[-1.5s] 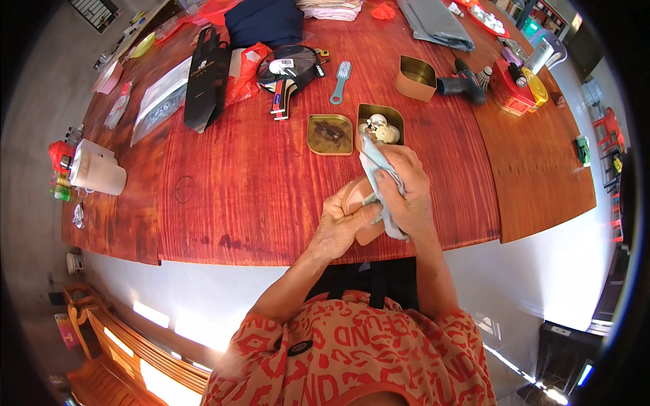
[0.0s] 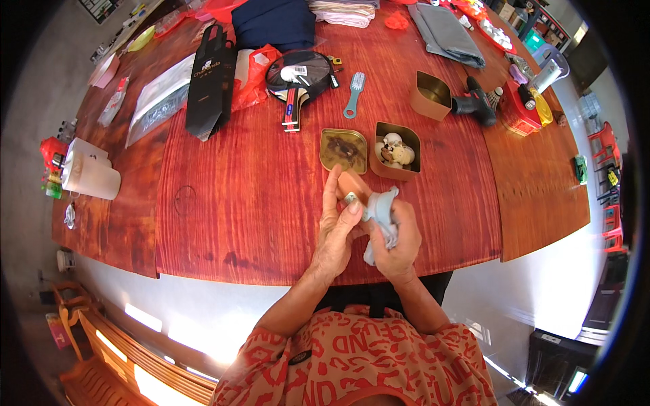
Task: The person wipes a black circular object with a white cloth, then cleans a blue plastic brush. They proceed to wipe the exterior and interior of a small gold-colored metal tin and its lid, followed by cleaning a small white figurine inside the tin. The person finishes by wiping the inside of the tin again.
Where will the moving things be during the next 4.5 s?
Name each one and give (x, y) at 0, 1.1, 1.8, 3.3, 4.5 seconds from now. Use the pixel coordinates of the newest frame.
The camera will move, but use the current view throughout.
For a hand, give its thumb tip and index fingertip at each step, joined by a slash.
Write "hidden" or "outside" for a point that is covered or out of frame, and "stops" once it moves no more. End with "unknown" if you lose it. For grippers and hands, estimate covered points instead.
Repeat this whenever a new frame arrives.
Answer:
pink and gold tin lid: (354, 193) (375, 228) (365, 219) (376, 218) (376, 230)
light grey cleaning cloth: (381, 218) (399, 218) (353, 254) (369, 243) (394, 227)
left hand: (351, 197)/(331, 169) (346, 208)/(377, 186) (322, 209)/(360, 185) (336, 205)/(374, 187) (338, 209)/(374, 184)
right hand: (369, 223)/(383, 203) (404, 231)/(411, 215) (364, 266)/(347, 246) (378, 253)/(369, 235) (392, 242)/(402, 223)

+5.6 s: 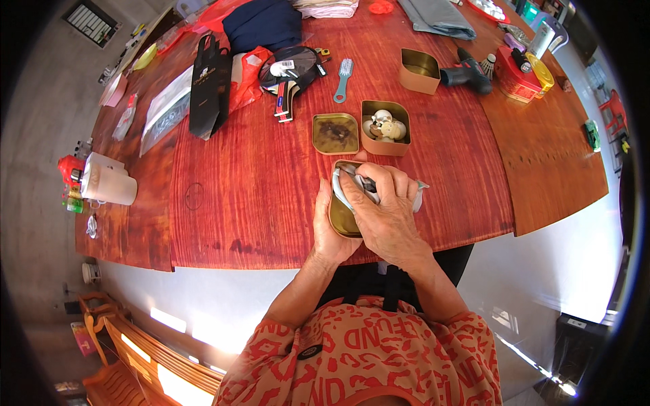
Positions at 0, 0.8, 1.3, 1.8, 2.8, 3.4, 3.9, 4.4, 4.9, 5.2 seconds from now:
pink and gold tin lid: (347, 208) (368, 210) (363, 210) (362, 206) (359, 198) (359, 187) (361, 185) (355, 194) (369, 190) (386, 182)
light grey cleaning cloth: (357, 186) (391, 202) (392, 198) (391, 187) (369, 175) (380, 179) (365, 213) (366, 177) (373, 223) (362, 194)
left hand: (316, 179)/(358, 162) (348, 201)/(367, 174) (355, 223)/(362, 174) (361, 196)/(360, 187) (345, 186)/(357, 180) (329, 181)/(346, 181) (334, 184)/(348, 184) (329, 191)/(351, 203) (325, 185)/(343, 205) (332, 186)/(351, 199)
right hand: (357, 205)/(343, 179) (390, 206)/(391, 181) (385, 189)/(393, 173) (387, 183)/(395, 168) (372, 191)/(373, 172) (387, 196)/(387, 178) (369, 228)/(369, 215) (371, 194)/(374, 168) (384, 231)/(374, 207) (363, 219)/(367, 183)

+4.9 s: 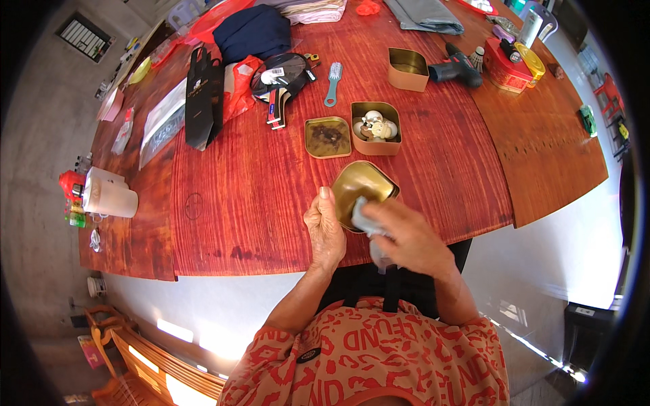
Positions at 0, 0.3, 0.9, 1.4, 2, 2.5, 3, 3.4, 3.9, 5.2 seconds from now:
pink and gold tin lid: (362, 191) (378, 182) (357, 205) (364, 191) (368, 180) (367, 200) (356, 196) (366, 196) (364, 215) (367, 193)
light grey cleaning cloth: (368, 223) (354, 195) (368, 202) (359, 235) (357, 211) (391, 215) (373, 186) (381, 219) (368, 192) (370, 235)
left hand: (318, 189)/(338, 207) (324, 189)/(345, 201) (335, 189)/(345, 215) (328, 187)/(339, 211) (328, 190)/(350, 205) (334, 188)/(351, 204) (336, 187)/(353, 201) (337, 190)/(353, 202) (336, 196)/(355, 211) (328, 188)/(346, 196)
right hand: (379, 230)/(367, 207) (357, 219)/(357, 183) (375, 200)/(381, 176) (367, 229)/(377, 222) (367, 215)/(360, 194) (409, 212)/(404, 198) (379, 207)/(385, 174) (382, 225)/(381, 207) (376, 205)/(377, 184) (372, 239)/(361, 228)

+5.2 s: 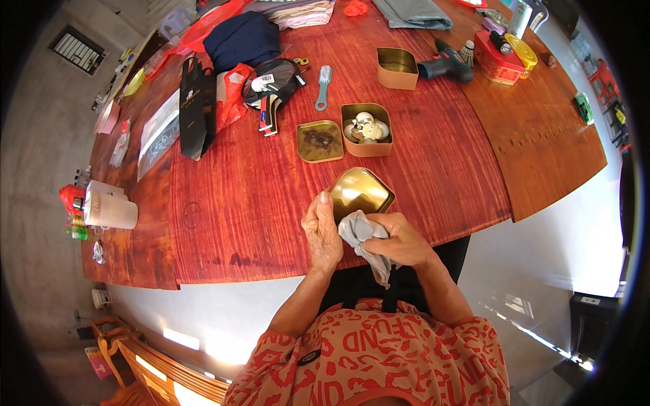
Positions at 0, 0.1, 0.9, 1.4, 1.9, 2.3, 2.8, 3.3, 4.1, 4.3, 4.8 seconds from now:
pink and gold tin lid: (361, 196) (359, 193) (342, 194) (347, 199) (344, 193) (341, 183) (311, 167) (316, 142) (310, 138) stops
light grey cleaning cloth: (365, 238) (376, 239) (410, 201) (410, 194) (410, 194) (410, 194) (410, 194) (410, 194) (410, 194) (410, 194) (399, 195)
left hand: (321, 193)/(340, 199) (318, 191)/(337, 202) (296, 187)/(321, 189) (298, 188)/(323, 186) (290, 183)/(317, 183) (313, 197)/(314, 194) (295, 186)/(293, 181) (298, 155)/(297, 151) (294, 150)/(291, 147) (297, 155)/(288, 147) (385, 157)/(383, 145)
right hand: (367, 241)/(356, 231) (375, 241)/(362, 225) (412, 207)/(414, 188) (388, 199)/(386, 189) (384, 190)/(375, 194) (378, 186)/(370, 190) (359, 183)/(352, 182) (373, 189)/(368, 186) (328, 181)/(339, 161) (345, 191)/(347, 160) (394, 209)/(394, 188)

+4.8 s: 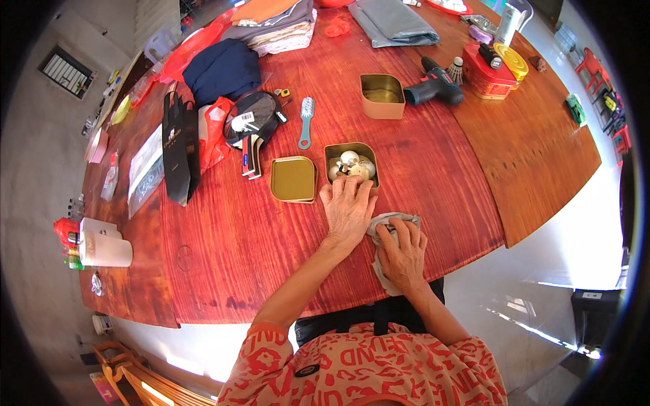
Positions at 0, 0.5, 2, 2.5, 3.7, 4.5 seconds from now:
light grey cleaning cloth: (388, 235) (397, 246) (411, 237) (408, 218) (454, 163) (357, 241)
pink tin with white figurines: (351, 166) (351, 214) (364, 248) (384, 231) (434, 179) (434, 179)
empty pink and gold tin: (382, 96) (382, 96) (382, 96) (382, 96) (381, 96) (365, 217)
left hand: (373, 197)/(370, 185) (371, 248)/(371, 241) (370, 265)/(363, 242) (389, 242)/(383, 222) (389, 120)/(386, 107) (359, 256)/(365, 242)
right hand: (384, 247)/(383, 228) (399, 240)/(406, 219) (416, 225)/(423, 208) (410, 218)/(411, 201) (454, 169)/(454, 156) (361, 258)/(353, 244)

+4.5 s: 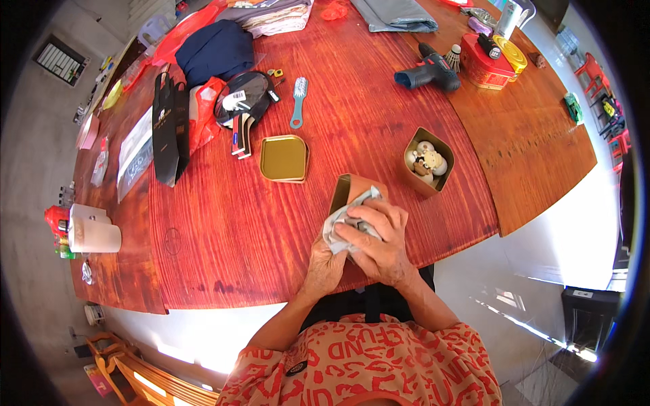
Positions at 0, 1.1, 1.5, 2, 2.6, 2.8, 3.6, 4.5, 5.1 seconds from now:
light grey cleaning cloth: (347, 221) (367, 225) (354, 223) (370, 212) (370, 235) (385, 229) (419, 215) (448, 188) (357, 251)
empty pink and gold tin: (355, 198) (352, 237) (353, 235) (357, 239) (353, 230) (360, 233) (358, 239) (374, 255) (357, 262)
left hand: (349, 238)/(356, 224) (358, 257)/(352, 265) (351, 252)/(348, 262) (358, 263)/(349, 269) (354, 257)/(351, 262) (365, 266)/(359, 266) (366, 253)/(334, 224) (369, 267)/(353, 240) (371, 264)/(351, 236)
right hand: (351, 240)/(343, 225) (369, 214)/(364, 199) (360, 239)/(358, 224) (374, 201)/(365, 191) (374, 246)/(380, 229) (381, 222)/(389, 199) (426, 200)/(420, 189) (473, 172)/(482, 151) (367, 258)/(353, 242)

